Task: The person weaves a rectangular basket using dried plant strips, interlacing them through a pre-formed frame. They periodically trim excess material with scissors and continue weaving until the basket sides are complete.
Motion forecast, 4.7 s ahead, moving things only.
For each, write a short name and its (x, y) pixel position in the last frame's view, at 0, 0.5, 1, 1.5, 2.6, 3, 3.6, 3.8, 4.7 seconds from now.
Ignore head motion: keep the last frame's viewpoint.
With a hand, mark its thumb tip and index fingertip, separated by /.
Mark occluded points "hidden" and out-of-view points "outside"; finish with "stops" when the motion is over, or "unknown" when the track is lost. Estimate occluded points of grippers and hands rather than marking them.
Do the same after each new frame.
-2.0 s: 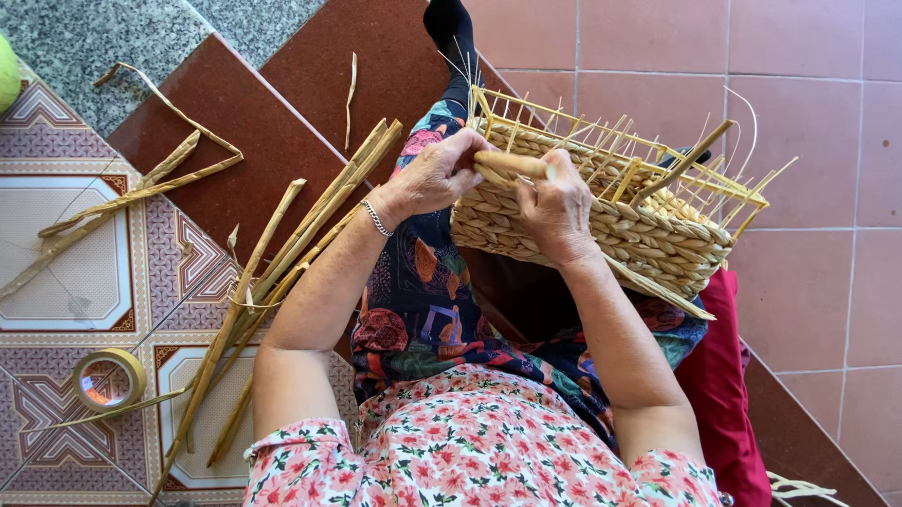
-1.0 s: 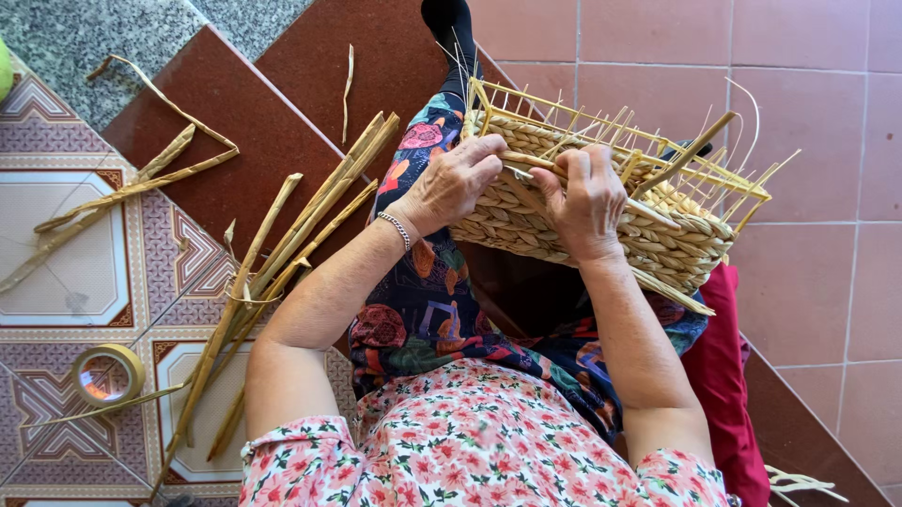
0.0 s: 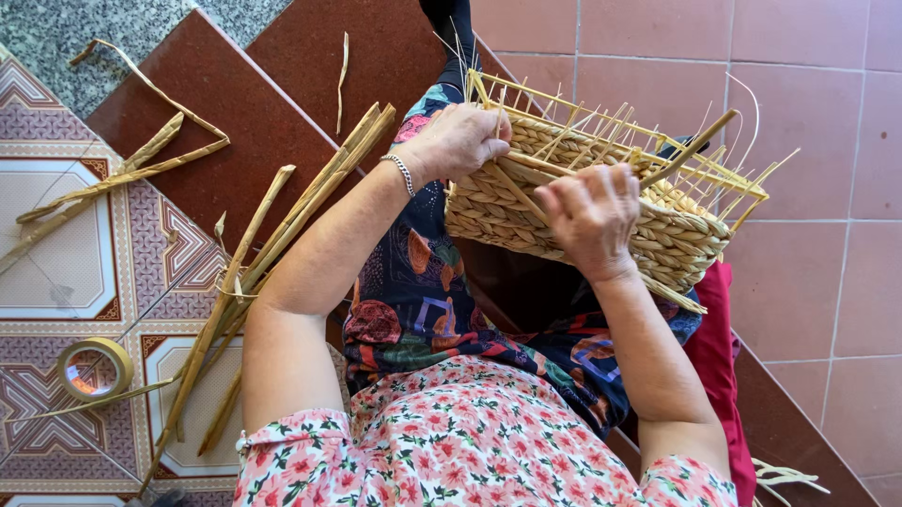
left hand: (508, 146)/(504, 139) (507, 139)/(499, 141) (510, 139)/(500, 141) (507, 146)/(502, 143) (498, 162)/(504, 165) (473, 136)/(488, 119) (472, 158)/(466, 157) (506, 164)/(506, 156) (527, 173)/(530, 152)
right hand: (539, 188)/(559, 184) (549, 187)/(550, 178) (523, 220)/(530, 226) (517, 222)/(528, 202) (558, 167)/(566, 159) (555, 181)/(563, 185) (556, 183)/(562, 181) (559, 181)/(564, 180) (577, 158)/(579, 150)

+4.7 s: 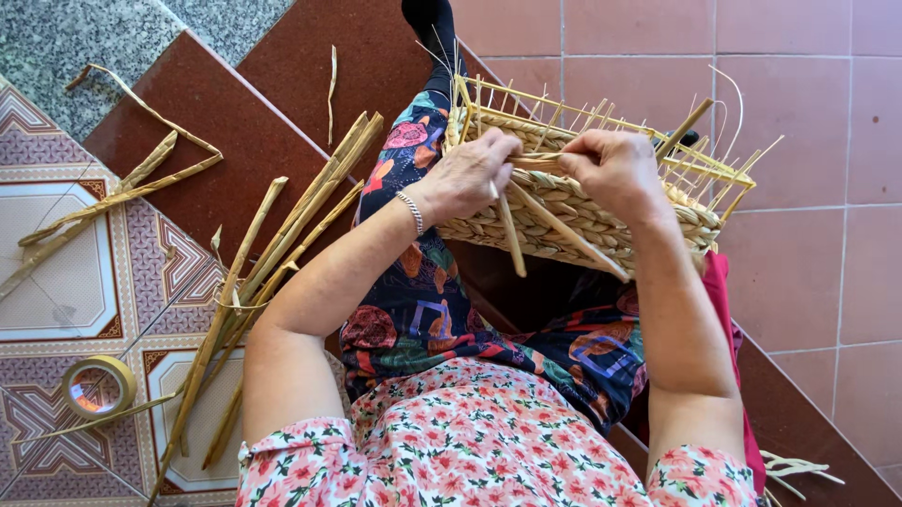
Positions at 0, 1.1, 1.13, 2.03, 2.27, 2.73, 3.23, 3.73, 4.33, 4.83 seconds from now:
left hand: (511, 171)/(512, 150) (510, 138)/(505, 102) (511, 137)/(506, 92) (519, 196)/(546, 161) (537, 191)/(530, 168) (513, 172)/(508, 171) (532, 138)/(537, 106) (527, 183)/(558, 157) (541, 176)/(550, 166) (553, 137)/(550, 134)
right hand: (557, 153)/(560, 144) (536, 175)/(562, 170) (536, 176)/(565, 166) (560, 175)/(570, 164) (566, 164)/(570, 166) (546, 164)/(569, 167) (560, 197)/(587, 180) (573, 177)/(580, 167) (564, 171)/(576, 169) (573, 178)/(583, 179)

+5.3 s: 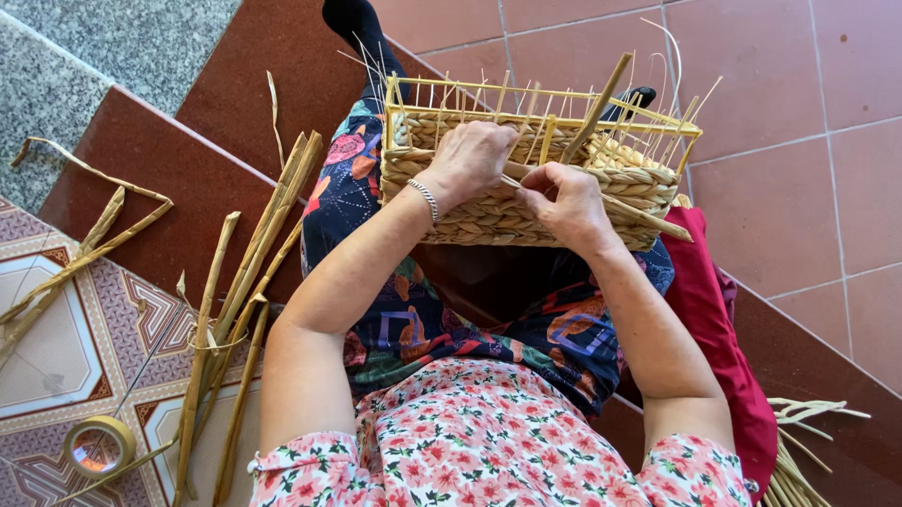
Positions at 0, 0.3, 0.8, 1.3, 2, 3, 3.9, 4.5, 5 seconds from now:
rectangular woven basket: (533, 166) (537, 167) (534, 167) (523, 160) (485, 191) (521, 173) (521, 173) (521, 173) (529, 171)
long dried plant strip: (200, 348) (200, 348) (200, 348) (200, 348) (161, 407) (257, 321) (727, 219) (704, 224) (683, 229)
left hand: (501, 146)/(505, 145) (503, 190)/(514, 166) (499, 175)/(508, 163) (494, 136)/(483, 133) (222, 234)/(206, 229) (490, 156)/(486, 174) (504, 311)/(491, 331) (456, 231)/(459, 200) (483, 161)/(481, 157)
right hand: (518, 193)/(525, 182) (529, 154)/(529, 154) (524, 162)/(536, 156) (526, 163)/(540, 163) (528, 195)/(528, 191) (513, 128)/(496, 137) outside unknown

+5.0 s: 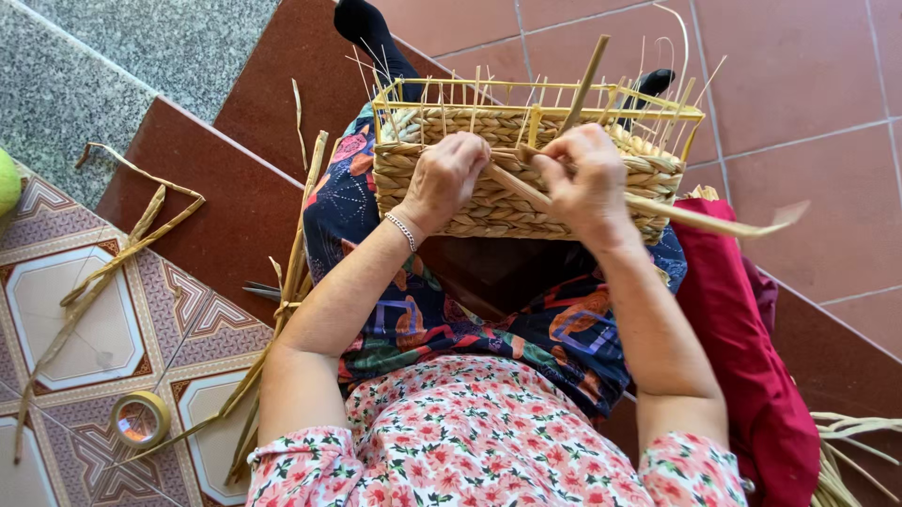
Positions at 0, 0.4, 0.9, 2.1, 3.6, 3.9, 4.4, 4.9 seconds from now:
rectangular woven basket: (530, 165) (530, 160) (526, 166) (524, 160) (514, 163) stops
long dried plant strip: (669, 213) (676, 207) (642, 206) (654, 207) (509, 37) (473, 44) (525, 68) (539, 125)
left hand: (482, 156)/(479, 151) (487, 167)/(483, 164) (496, 137)/(503, 118) (512, 132)/(511, 124) (503, 158)/(511, 153) (506, 140)/(513, 126) (478, 130)/(476, 128) (510, 140)/(505, 125)
right hand: (538, 156)/(548, 152) (499, 157)/(512, 154) (526, 196)/(537, 182) (545, 163)/(566, 160) (525, 137)/(518, 136) (535, 134)/(529, 130) (535, 126)/(534, 131) (541, 161)/(560, 141)

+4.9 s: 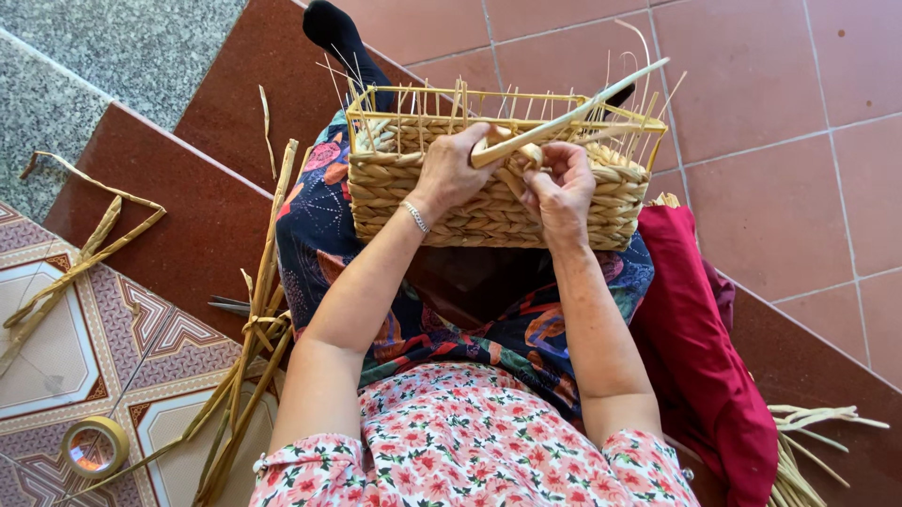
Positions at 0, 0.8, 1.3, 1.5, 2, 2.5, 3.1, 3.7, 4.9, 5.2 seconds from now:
long dried plant strip: (528, 137) (415, 108) (392, 86) (377, 80) (517, 150) (517, 149) (615, 207) (605, 243) (624, 209) (667, 191)
left hand: (499, 150)/(494, 136) (429, 124)/(427, 120) (506, 162)/(497, 169) (506, 159)/(509, 162) (506, 164)/(503, 168) (502, 163)/(493, 167) (533, 153)/(531, 152) (538, 196)/(539, 173) (531, 162)/(538, 154) (532, 198)/(557, 167)
right hand: (530, 171)/(548, 151) (561, 160)/(558, 165) (576, 169)/(567, 178) (587, 184)/(599, 177) (635, 190)/(642, 195) (612, 182)/(617, 188) (568, 238)/(581, 223) (587, 149)/(593, 146) (582, 199)/(584, 189) (587, 168)/(604, 172)

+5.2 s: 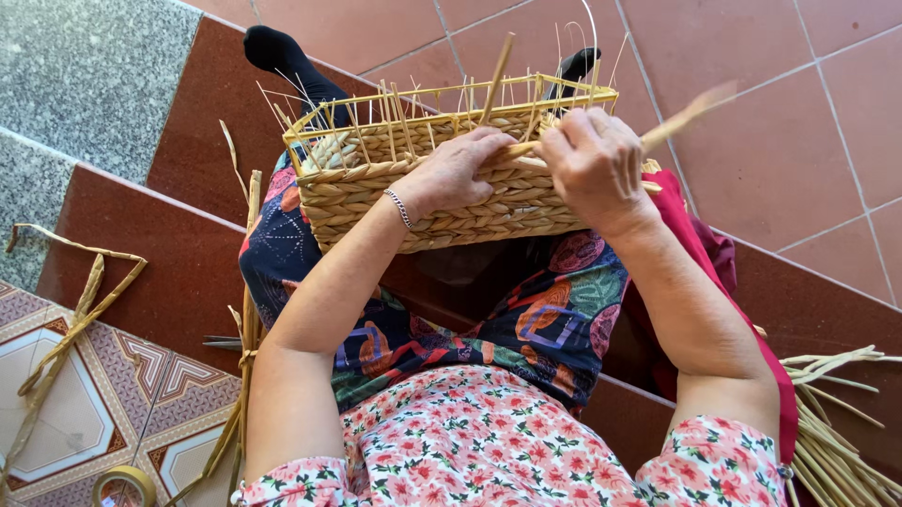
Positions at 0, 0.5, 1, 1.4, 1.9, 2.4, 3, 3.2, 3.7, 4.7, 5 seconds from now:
rectangular woven basket: (454, 166) (446, 173) (441, 168) (441, 173) (438, 175) (432, 173) (434, 175) (438, 180) stops
long dried plant strip: (627, 151) (604, 143) (541, 166) (558, 164) (573, 210) (527, 176) (558, 176) (615, 176) (576, 146) (571, 171) (568, 165)
left hand: (491, 182)/(511, 145) (494, 169)/(494, 156) (489, 131)/(487, 118) (507, 147)/(518, 136) (516, 166)/(508, 153) (499, 151)/(495, 152) (511, 136)/(512, 131) (527, 149)/(539, 141) (537, 155)/(540, 135) (535, 142)/(547, 133) (548, 179)/(549, 161)
right hand: (537, 143)/(556, 143) (521, 147)/(537, 141) (526, 177)/(544, 155) (567, 182)/(584, 170) (561, 125)/(567, 141) (517, 146)/(547, 136) (570, 191)/(569, 175) (586, 171)/(600, 163) (576, 133)/(591, 135) (585, 188)/(595, 170) (580, 141)/(591, 136)

